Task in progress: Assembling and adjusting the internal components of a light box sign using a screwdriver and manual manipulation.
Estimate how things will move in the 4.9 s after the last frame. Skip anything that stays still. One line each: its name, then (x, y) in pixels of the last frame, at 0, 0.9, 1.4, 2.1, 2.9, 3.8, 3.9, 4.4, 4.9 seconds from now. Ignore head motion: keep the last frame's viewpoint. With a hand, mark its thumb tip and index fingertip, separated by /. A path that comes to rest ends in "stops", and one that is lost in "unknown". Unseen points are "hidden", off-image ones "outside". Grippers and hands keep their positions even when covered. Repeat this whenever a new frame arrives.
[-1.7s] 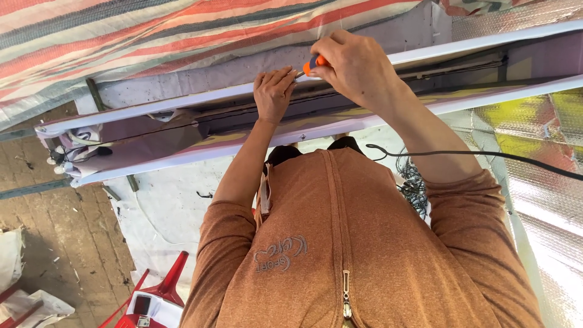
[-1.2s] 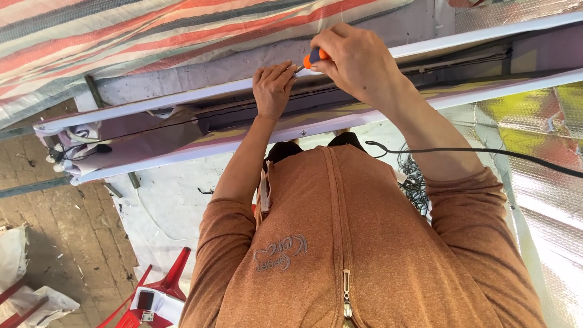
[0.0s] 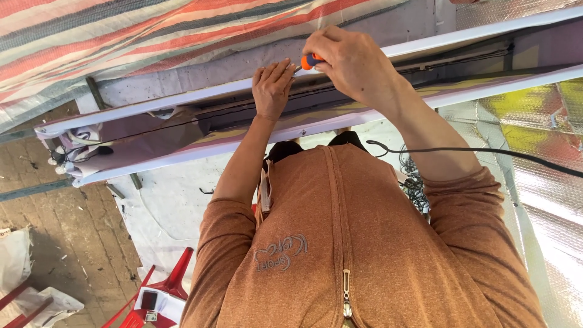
orange and blue screwdriver: (310, 61) (311, 65) (329, 125) (335, 125) (330, 130) (325, 131) (325, 132) (324, 131) (330, 127)
left hand: (291, 76)/(293, 66) (289, 93)/(290, 74) (303, 141)/(301, 128) (301, 134)/(305, 127) (302, 134)/(305, 124) (301, 134)/(302, 121) (300, 134)/(301, 121) (299, 133)/(304, 121) (300, 135)/(306, 122)
right hand: (319, 66)/(310, 52) (321, 70)/(313, 57) (332, 128)/(333, 112) (338, 126)/(342, 111) (330, 136)/(335, 121) (328, 142)/(324, 124) (330, 140)/(324, 125) (328, 140)/(322, 123) (331, 133)/(335, 117)

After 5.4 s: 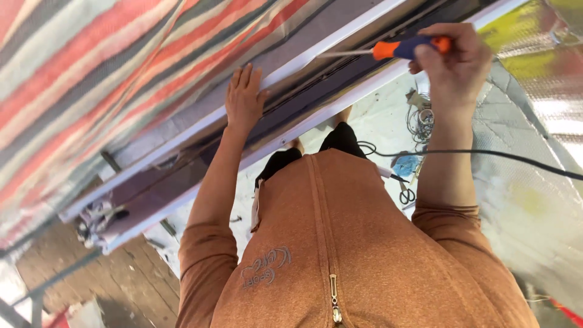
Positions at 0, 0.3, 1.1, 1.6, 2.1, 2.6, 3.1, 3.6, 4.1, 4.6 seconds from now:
orange and blue screwdriver: (392, 50) (537, 12) (469, 73) (455, 67) (487, 32) (446, 26) (435, 42) (438, 35) (441, 30) (444, 23)
left hand: (265, 91)/(258, 70) (264, 90)/(257, 77) (263, 124)/(253, 109) (283, 112)/(275, 93) (361, 95)/(366, 66) (406, 77)/(415, 43) (404, 65)/(419, 44) stops
right hand: (421, 50)/(431, 32) (537, 56)/(556, 41) (478, 52)/(464, 70) (452, 43)/(449, 40) (473, 21)/(473, 18) (426, 32)/(432, 35) (422, 47)/(432, 49) (427, 40)/(434, 49) (426, 36)/(431, 41) (424, 31)/(429, 29)

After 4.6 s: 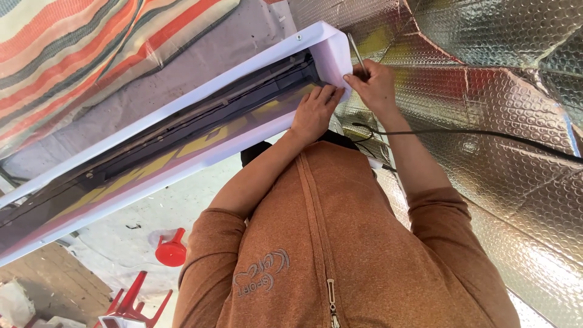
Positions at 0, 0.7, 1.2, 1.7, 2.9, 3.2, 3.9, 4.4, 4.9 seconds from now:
orange and blue screwdriver: (365, 72) (356, 85) (357, 95) (359, 98) (361, 95) (363, 91) (362, 89) (361, 74) (366, 76)
left hand: (330, 104)/(341, 89) (317, 22)/(328, 16) (317, 24)/(320, 29) (318, 32)/(324, 33) (341, 86)/(341, 82) (340, 84)/(339, 83) (335, 86)/(339, 74) (334, 94)/(348, 80) (335, 96)/(349, 89)
right hand: (347, 77)/(352, 75) (340, 90)/(350, 91) (345, 89)/(347, 85) (342, 94)/(345, 83) (346, 91)/(350, 82) (344, 93)/(354, 83) (350, 86)/(355, 87) (349, 75)/(357, 78) (351, 80)/(357, 84)

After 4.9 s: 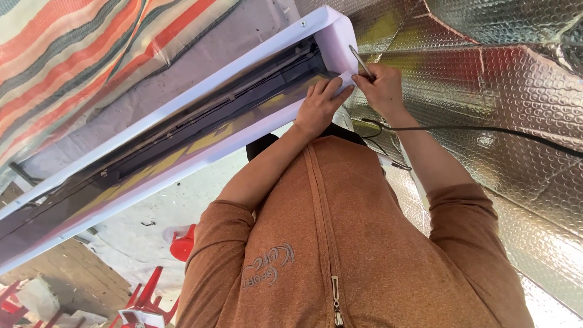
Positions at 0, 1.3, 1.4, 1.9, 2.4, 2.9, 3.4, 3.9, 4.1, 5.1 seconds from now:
orange and blue screwdriver: (369, 74) (368, 89) (368, 89) (372, 89) (371, 88) (363, 92) (362, 94) (368, 88) (368, 86) (359, 82)
left hand: (337, 95)/(352, 88) (348, 89)/(343, 88) (348, 90)/(343, 90) (349, 89)/(345, 90) (348, 93)/(342, 93) (341, 96)/(339, 93) (341, 96)/(338, 93) (339, 88)/(331, 93) (339, 87)/(331, 92) (335, 90)/(324, 73)
right hand: (354, 78)/(360, 82) (356, 90)/(355, 83) (356, 90)/(356, 84) (357, 86)/(357, 84) (355, 86)/(358, 84) (356, 87)/(356, 87) (359, 86)/(354, 88) (355, 88)/(355, 86) (350, 89)/(355, 84) (344, 86)/(347, 94)

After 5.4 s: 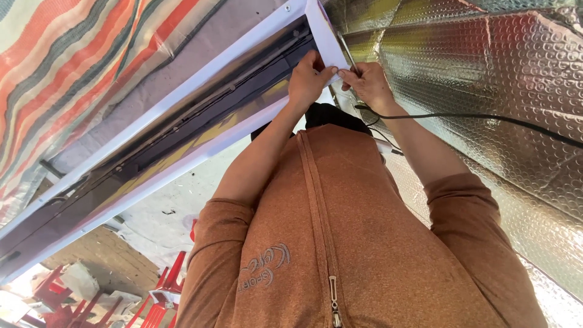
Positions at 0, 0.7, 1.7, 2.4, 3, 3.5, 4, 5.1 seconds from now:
left hand: (333, 71)/(321, 71) (330, 74)/(321, 77) (302, 15)/(297, 16) outside/(298, 0) (302, 7)/(311, 5) outside (290, 0)/(306, 4) (303, 6)/outside
right hand: (339, 76)/(349, 86) (334, 83)/(342, 82) (334, 76)/(348, 40) (335, 75)/(346, 43) stops

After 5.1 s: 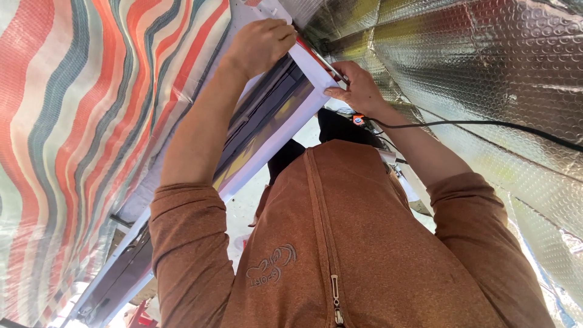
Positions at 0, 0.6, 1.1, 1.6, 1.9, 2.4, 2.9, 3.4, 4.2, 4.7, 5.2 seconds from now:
orange and blue screwdriver: (344, 80) (332, 48) (335, 40) (325, 41) (329, 36) (321, 36) (319, 41) (322, 46) (335, 33) (327, 29) (330, 27)
left hand: (285, 40)/(290, 35) (276, 53)/(273, 49) (302, 38)/(299, 25) (305, 40)/(303, 43) (307, 41)/(304, 33) (308, 41)/(305, 35) (309, 52)/(307, 32) (304, 64)/(303, 65) (318, 75)/(321, 81) (335, 95)/(330, 97) (340, 95)/(335, 98)
right hand: (327, 95)/(332, 67) (319, 48)/(318, 44) (313, 43)/(316, 36) (318, 38)/(322, 41) (311, 45)/(319, 40) (313, 40)/(316, 40) (312, 44)/(316, 46) (310, 45)/(315, 44) (314, 47)/(315, 34) (305, 48)/(307, 32) (309, 43)/(317, 25)

